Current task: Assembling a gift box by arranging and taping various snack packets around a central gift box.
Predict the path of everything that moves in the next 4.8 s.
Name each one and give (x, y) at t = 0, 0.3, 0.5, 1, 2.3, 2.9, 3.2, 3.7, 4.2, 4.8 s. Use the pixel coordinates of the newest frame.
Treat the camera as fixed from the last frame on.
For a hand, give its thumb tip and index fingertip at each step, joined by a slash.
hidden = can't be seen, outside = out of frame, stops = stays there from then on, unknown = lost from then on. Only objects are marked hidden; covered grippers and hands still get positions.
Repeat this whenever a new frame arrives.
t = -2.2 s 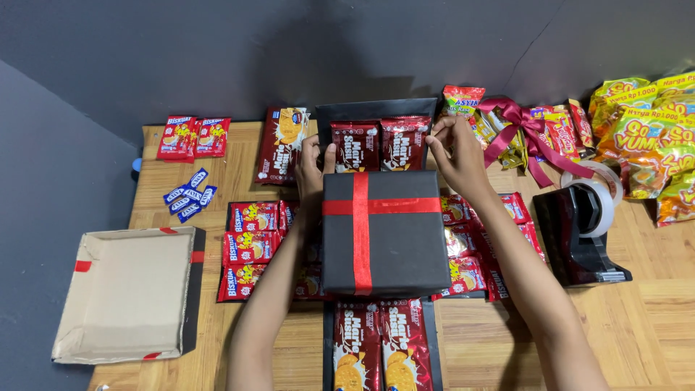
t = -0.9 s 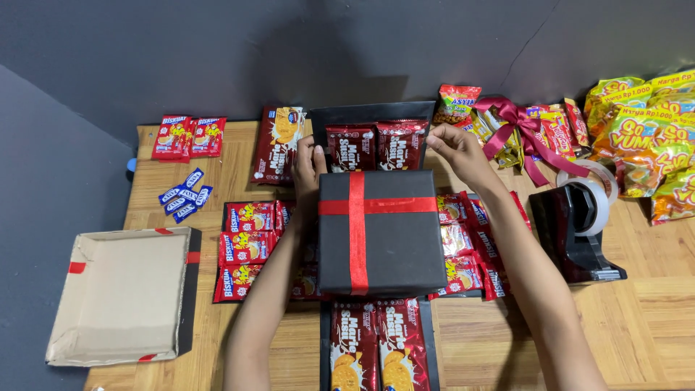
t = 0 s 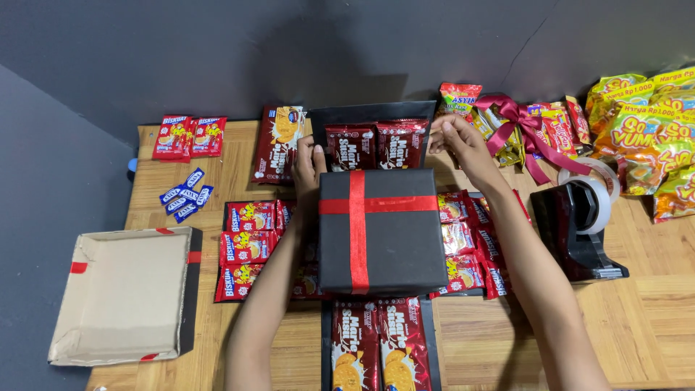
black gift box with snack-lined flaps: (380, 229) (380, 230) (380, 230) (380, 230) (387, 231) (377, 231) (366, 228) (374, 229) (363, 235) (363, 238)
left hand: (315, 147)/(325, 143) (315, 146)/(324, 143) (315, 147)/(324, 143) (316, 147)/(323, 144) (309, 160)/(319, 170) (283, 131)/(307, 150) (232, 196)/(225, 199) (218, 203)/(211, 202) (225, 177)/(240, 163) (276, 159)/(297, 153)
right hand: (445, 123)/(430, 124) (438, 133)/(436, 137) (436, 133)/(434, 139) (422, 139)/(423, 145) (467, 118)/(448, 112) (365, 188)/(373, 147) (361, 187)/(367, 147) (357, 192)/(362, 148) (358, 193)/(363, 149) (354, 199)/(357, 154)

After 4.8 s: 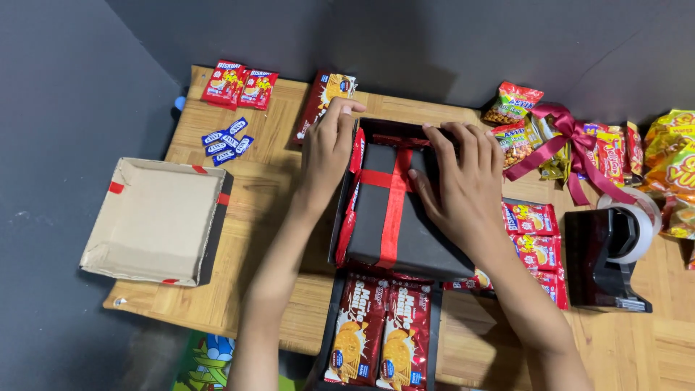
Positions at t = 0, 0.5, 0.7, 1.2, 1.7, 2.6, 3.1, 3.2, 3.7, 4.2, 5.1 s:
black box lid with red ribbon: (157, 222) (157, 222) (157, 222) (157, 222) (141, 159) (358, 61) (379, 75) (382, 76) (442, 93) (469, 148) (451, 187)
black gift box with snack-lined flaps: (410, 209) (422, 218) (422, 218) (417, 220) (418, 218) (422, 219) (422, 217) (421, 216) (416, 219) (420, 227) (411, 251)
left hand: (345, 112)/(365, 112) (368, 114)/(394, 120) (357, 120)/(376, 104) (248, 204)/(230, 183) (110, 219)/(124, 215) (386, 79)/(381, 66) (380, 91)/(381, 92) (381, 92)/(384, 91) (344, 73)/(373, 89) (350, 83)/(390, 88) (336, 111)/(365, 108)
right hand: (410, 170)/(426, 124) (368, 195)/(373, 137) (358, 206)/(361, 149) (366, 187)/(360, 150) (373, 184)/(365, 150) (380, 185)/(376, 160) (429, 133)/(454, 76) (431, 134)/(448, 85) (458, 157)/(489, 102) (446, 214)/(450, 156) (409, 257)/(387, 225)

